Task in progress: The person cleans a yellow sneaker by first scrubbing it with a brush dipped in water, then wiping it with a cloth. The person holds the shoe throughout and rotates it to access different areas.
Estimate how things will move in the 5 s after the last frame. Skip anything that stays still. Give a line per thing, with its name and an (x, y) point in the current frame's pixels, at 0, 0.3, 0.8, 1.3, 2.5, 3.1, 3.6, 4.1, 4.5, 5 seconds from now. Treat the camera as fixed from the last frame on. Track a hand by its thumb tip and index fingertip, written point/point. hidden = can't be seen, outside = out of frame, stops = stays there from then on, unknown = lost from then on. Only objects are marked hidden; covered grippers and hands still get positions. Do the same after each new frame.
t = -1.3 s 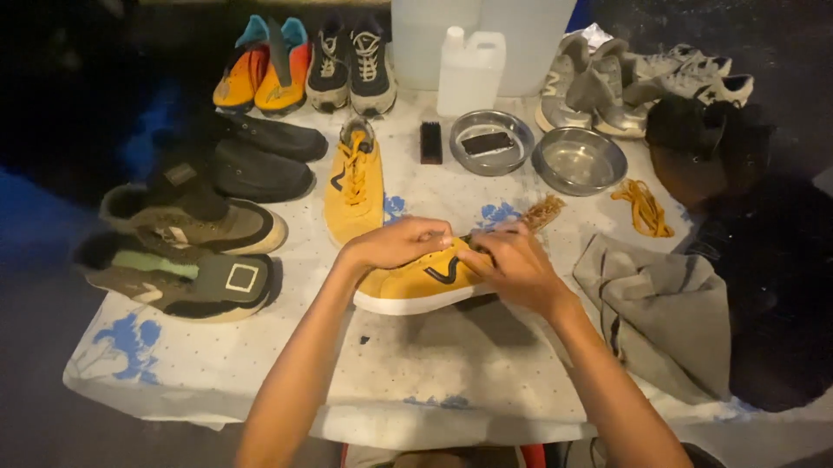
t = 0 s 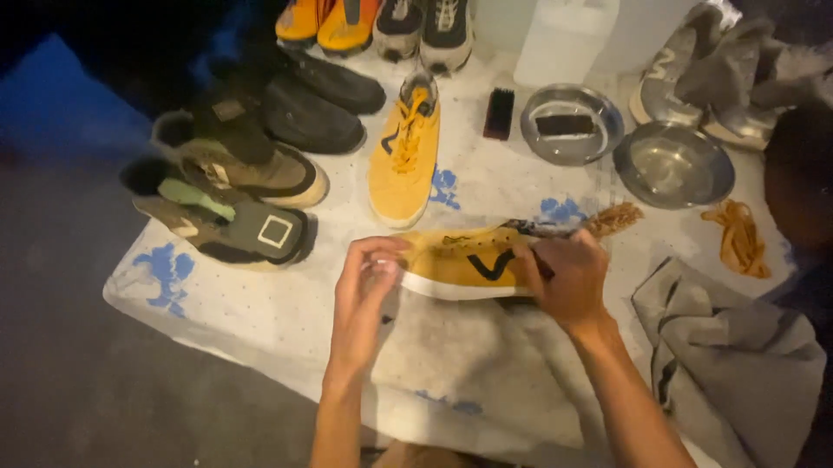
yellow sneaker without laces: (471, 264) (501, 214) (511, 171) (499, 179) (498, 243) (486, 244) (491, 239) (498, 238) (485, 244) (483, 242)
left hand: (398, 272)/(400, 259) (458, 246)/(393, 182) (484, 125)/(466, 91) (454, 140)/(434, 97) (468, 306)/(483, 248) (460, 298)/(463, 242) (454, 295)/(457, 239) (459, 297)/(461, 248) (483, 249)/(492, 221) (481, 247)/(502, 213)
right hand: (518, 246)/(537, 274) (568, 238)/(568, 267) (507, 243)/(520, 235) (523, 237)/(536, 228) (554, 220)/(550, 216) (538, 222)/(536, 214) (605, 200)/(595, 221) (562, 216)/(567, 202) (519, 246)/(531, 215) (512, 256)/(526, 220)

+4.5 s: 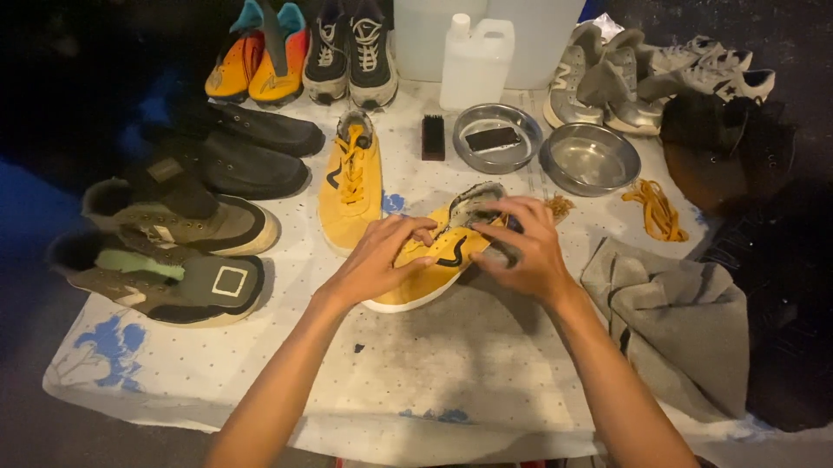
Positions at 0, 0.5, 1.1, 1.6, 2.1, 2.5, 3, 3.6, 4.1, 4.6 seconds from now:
left hand: (434, 263)/(438, 235) (432, 260)/(445, 226) (431, 261)/(446, 222) (434, 255)/(445, 221) (428, 250)/(442, 218) (431, 252)/(440, 216) (431, 252)/(440, 215) (431, 251)/(439, 215) (427, 246)/(438, 220) (373, 197)/(389, 189)
right hand: (467, 254)/(472, 224) (463, 264)/(469, 229) (453, 263)/(469, 200) (476, 235)/(487, 219) (522, 200)/(526, 206) (482, 225)/(483, 208) (509, 220)/(491, 208) (488, 228)/(488, 190) (484, 225)/(479, 215) (510, 212)/(508, 221)

